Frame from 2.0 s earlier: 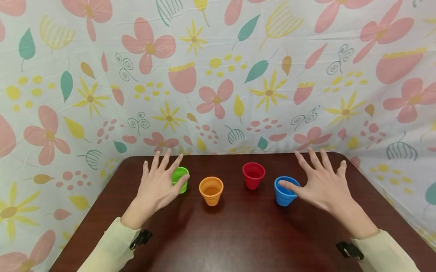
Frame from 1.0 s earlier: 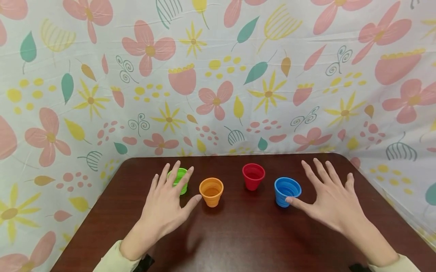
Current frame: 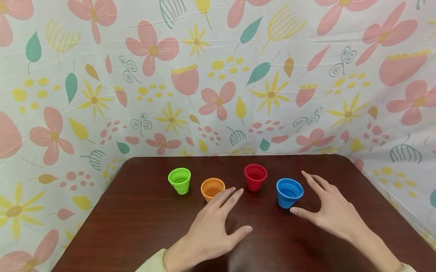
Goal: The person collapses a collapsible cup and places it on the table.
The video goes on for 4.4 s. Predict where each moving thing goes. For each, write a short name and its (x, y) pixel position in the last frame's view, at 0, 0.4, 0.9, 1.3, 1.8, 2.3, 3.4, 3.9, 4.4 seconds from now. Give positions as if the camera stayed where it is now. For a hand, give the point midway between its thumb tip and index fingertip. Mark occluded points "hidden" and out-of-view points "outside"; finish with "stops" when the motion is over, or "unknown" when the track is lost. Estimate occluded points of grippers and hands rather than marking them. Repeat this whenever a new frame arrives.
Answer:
left hand: (255, 207) (269, 202) (277, 199) (281, 196) (286, 193) (288, 191) (293, 194) (292, 194) (288, 192)

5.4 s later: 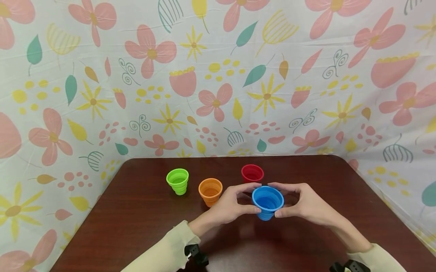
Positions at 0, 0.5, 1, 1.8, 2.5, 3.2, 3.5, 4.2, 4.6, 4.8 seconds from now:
blue collapsible cup: (268, 202) (259, 202) (251, 204) (243, 205) (242, 206) (242, 207) (242, 207) (245, 204) stops
left hand: (268, 197) (260, 196) (252, 197) (243, 197) (243, 197) (242, 195) (243, 195) stops
right hand: (279, 198) (270, 198) (263, 199) (254, 198) (254, 197) (260, 196) (261, 195) (263, 194) stops

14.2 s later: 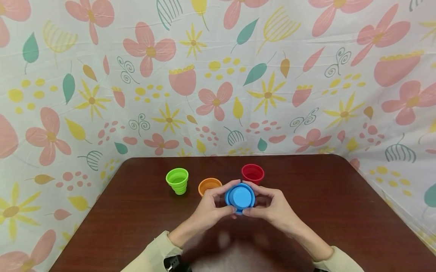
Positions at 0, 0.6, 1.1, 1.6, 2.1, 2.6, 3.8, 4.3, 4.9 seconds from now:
blue collapsible cup: (240, 198) (239, 199) (238, 199) (237, 201) (237, 204) (239, 203) (240, 207) (239, 205) (241, 203)

